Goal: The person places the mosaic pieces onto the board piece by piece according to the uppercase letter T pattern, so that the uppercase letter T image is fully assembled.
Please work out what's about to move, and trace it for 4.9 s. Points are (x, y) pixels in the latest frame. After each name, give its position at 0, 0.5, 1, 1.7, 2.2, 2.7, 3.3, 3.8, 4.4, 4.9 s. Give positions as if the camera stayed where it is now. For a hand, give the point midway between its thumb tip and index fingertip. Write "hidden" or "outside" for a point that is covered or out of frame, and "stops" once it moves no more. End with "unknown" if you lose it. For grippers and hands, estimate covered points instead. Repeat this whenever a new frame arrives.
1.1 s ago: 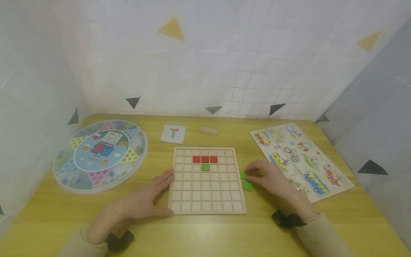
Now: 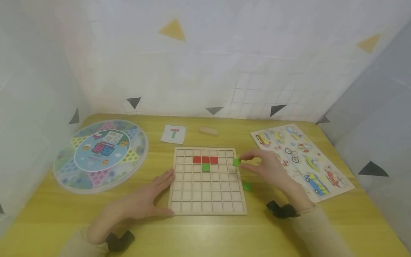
green square mosaic tile: (237, 162) (225, 160) (210, 161) (208, 166) (207, 170) (206, 175) stops
right hand: (244, 163) (232, 161) (217, 162) (215, 167) (213, 172) (212, 175) (212, 176) (212, 176) (212, 176) (219, 168)

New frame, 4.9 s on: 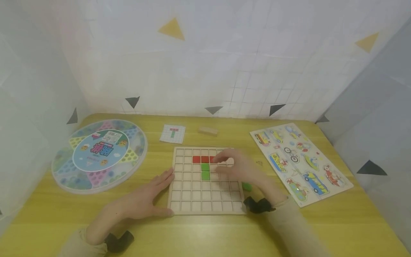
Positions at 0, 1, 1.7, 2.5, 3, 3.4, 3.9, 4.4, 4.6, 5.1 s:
green square mosaic tile: (247, 187) (247, 187) (246, 186) (246, 180) (247, 180) (246, 179) (246, 179) (243, 171) (234, 171) (212, 171)
right hand: (218, 167) (260, 171) (252, 180) (253, 180) (253, 180) (253, 179) (253, 179) (249, 171) (241, 171) (219, 172)

